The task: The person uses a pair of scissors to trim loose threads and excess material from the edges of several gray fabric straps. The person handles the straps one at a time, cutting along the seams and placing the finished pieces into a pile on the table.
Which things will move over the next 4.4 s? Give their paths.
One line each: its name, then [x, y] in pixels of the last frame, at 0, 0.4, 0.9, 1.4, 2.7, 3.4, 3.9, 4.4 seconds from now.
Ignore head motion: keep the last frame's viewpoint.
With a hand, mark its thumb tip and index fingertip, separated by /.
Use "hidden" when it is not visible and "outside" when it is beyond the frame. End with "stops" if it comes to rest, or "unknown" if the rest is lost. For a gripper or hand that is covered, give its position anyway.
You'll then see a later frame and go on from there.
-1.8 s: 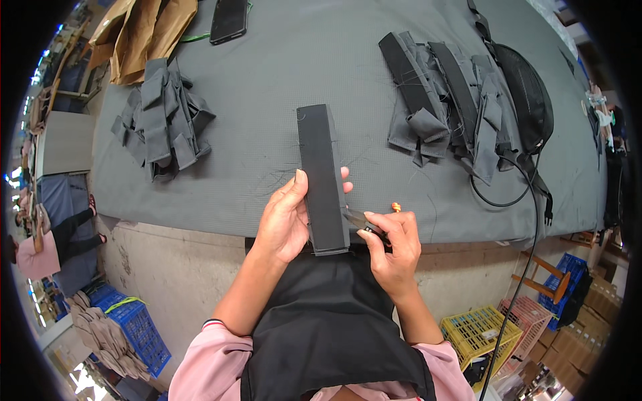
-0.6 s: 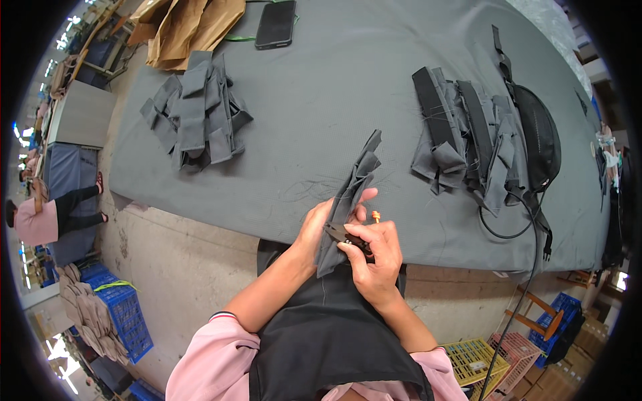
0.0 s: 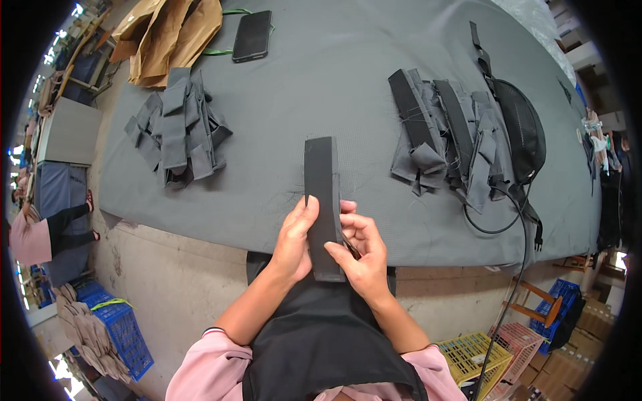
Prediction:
gray fabric strap with loops: [323, 209] [326, 208] [330, 215] [336, 219] [333, 249] [325, 264] [325, 264] [343, 213]
thread snip scissors: [351, 247] [371, 216] [367, 208] [377, 216] [388, 213] [384, 232] [393, 230] [409, 238]
left hand: [312, 194]/[336, 197] [320, 199]/[332, 198] [324, 204]/[336, 205] [329, 211]/[341, 206] [336, 213]/[357, 198] [340, 228]/[367, 225] [351, 241]/[364, 232] [350, 243]/[351, 204]
right hand: [327, 248]/[340, 220] [368, 223]/[373, 200] [369, 214]/[371, 198] [371, 216]/[375, 202] [379, 215]/[390, 199] [385, 236]/[387, 219] [372, 236]/[374, 218] [396, 227]/[408, 212]

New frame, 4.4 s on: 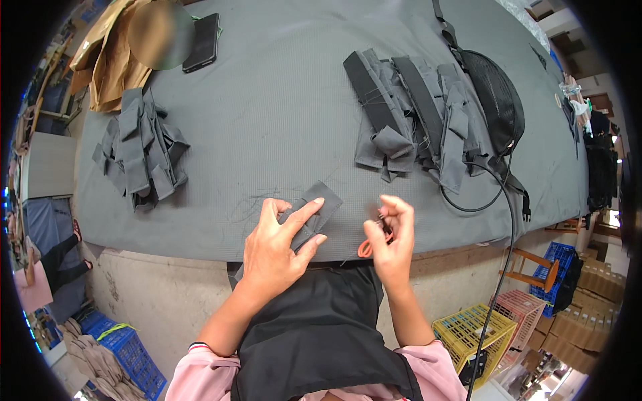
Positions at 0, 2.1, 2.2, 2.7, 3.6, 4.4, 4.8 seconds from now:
gray fabric strap with loops: [309, 213] [303, 233] [302, 231] [307, 219] [309, 234] [307, 229] [302, 226]
thread snip scissors: [383, 231] [332, 224] [338, 228] [320, 225] [331, 231] [332, 259] [329, 219]
left hand: [321, 242]/[316, 202] [317, 231]/[317, 220] [315, 231]/[316, 221] [313, 233]/[298, 197] [320, 240]/[309, 205] [314, 232]/[306, 221] [308, 234]/[311, 211]
right hand: [367, 220]/[380, 202] [337, 230]/[337, 217] [338, 232]/[340, 219] [324, 229]/[324, 214] [331, 236]/[332, 223] [317, 241]/[321, 243] [317, 220]/[312, 207]

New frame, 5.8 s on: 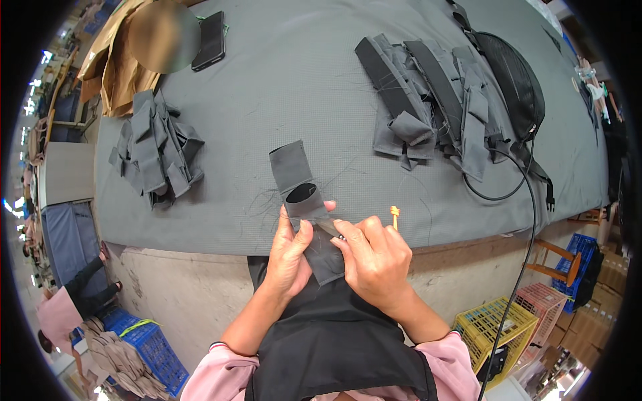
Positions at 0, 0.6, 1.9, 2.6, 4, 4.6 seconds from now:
gray fabric strap with loops: [309, 213] [307, 211] [319, 222] [317, 218] [327, 227] [328, 227]
thread snip scissors: [334, 232] [332, 232] [329, 235] [375, 220] [348, 221] [356, 224]
left hand: [307, 220]/[306, 196] [309, 221]/[306, 194] [322, 239]/[310, 199] [318, 235]/[318, 200] [328, 248]/[323, 206] [333, 248]/[325, 210]
right hand: [338, 239]/[343, 222] [337, 240]/[337, 222] [338, 242]/[335, 228] [370, 226]/[375, 210] [352, 225]/[351, 210] [356, 227]/[346, 208]

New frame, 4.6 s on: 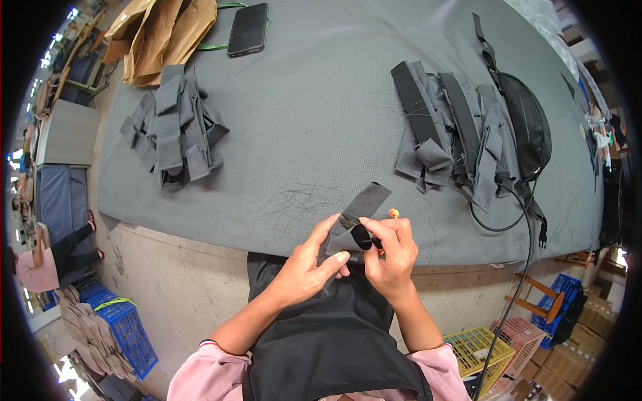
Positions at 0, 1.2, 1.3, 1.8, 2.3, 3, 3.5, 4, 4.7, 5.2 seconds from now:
gray fabric strap with loops: [343, 235] [306, 190] [308, 191] [309, 194] [310, 191] [312, 190] [318, 190] [311, 193] [315, 203] [320, 206]
thread snip scissors: [371, 236] [340, 262] [339, 263] [342, 264] [342, 262] [326, 264] [352, 255] [363, 255] [339, 248] [341, 249]
left hand: [346, 255]/[341, 218] [302, 173]/[304, 159] [304, 173]/[305, 159] [301, 175]/[308, 164] [302, 173]/[308, 165] [305, 171]/[310, 162] [311, 176]/[314, 159] [304, 169]/[313, 161] [313, 178]/[318, 166] [319, 184]/[320, 165]
right hand: [369, 239]/[366, 219] [341, 267]/[343, 254] [341, 269]/[343, 254] [343, 269]/[344, 257] [346, 270]/[346, 256] [329, 271]/[329, 258] [332, 259]/[330, 242] [350, 258]/[360, 240] [345, 255]/[346, 240] [345, 257]/[346, 243]

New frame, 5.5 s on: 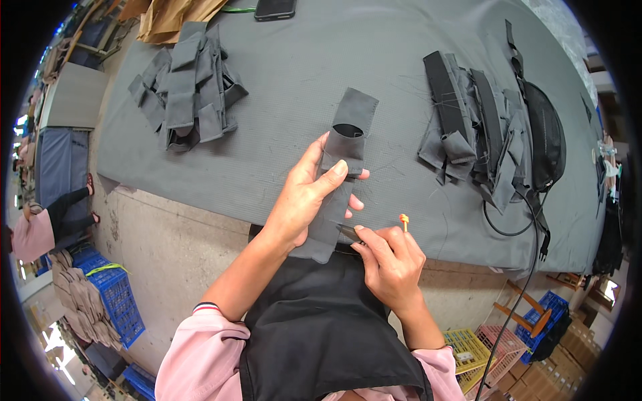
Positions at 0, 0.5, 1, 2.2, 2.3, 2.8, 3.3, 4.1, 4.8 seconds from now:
gray fabric strap with loops: [339, 184] [342, 186] [344, 181] [340, 199] [340, 199] [337, 210] [339, 214] [337, 226] [345, 236]
thread snip scissors: [351, 235] [341, 235] [369, 223] [391, 212] [390, 226] [378, 223] [376, 227] [364, 227] [375, 230]
left hand: [346, 161]/[345, 140] [348, 163]/[347, 142] [332, 166]/[336, 148] [346, 205]/[344, 193] [345, 203]/[345, 193] [342, 219]/[343, 209] [347, 226]/[341, 218] [348, 244]/[348, 227] [356, 260]/[354, 234]
right hand: [358, 244]/[361, 230] [343, 241]/[352, 233] [352, 229]/[364, 199] [377, 214]/[390, 198] [376, 227]/[390, 207] [369, 226]/[378, 212] [372, 231]/[381, 216] [363, 233]/[371, 222] [372, 237]/[380, 223]

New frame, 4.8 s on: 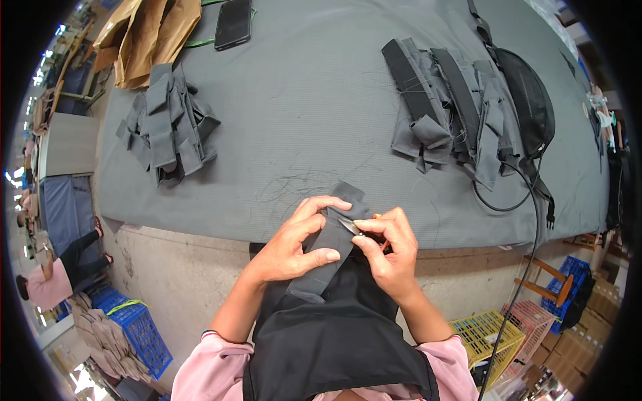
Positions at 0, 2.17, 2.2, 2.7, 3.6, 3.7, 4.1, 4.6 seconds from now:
gray fabric strap with loops: [328, 241] [337, 207] [336, 207] [334, 204] [336, 203] [337, 203] [334, 208] [337, 202]
thread snip scissors: [357, 231] [349, 282] [352, 276] [375, 207] [373, 210] [371, 212] [361, 211] [382, 214]
left hand: [341, 262]/[338, 238] [320, 168]/[321, 192] [320, 165]/[321, 191] [342, 225]/[331, 214] [341, 212]/[332, 214] [343, 215]/[334, 215] [346, 220]/[338, 214] [342, 215]/[329, 218]
right hand: [355, 237]/[360, 223] [340, 265]/[339, 250] [343, 262]/[340, 247] [353, 213]/[353, 216] [371, 217]/[381, 202] [370, 216]/[378, 202] [361, 217]/[366, 202] [372, 220]/[383, 198]

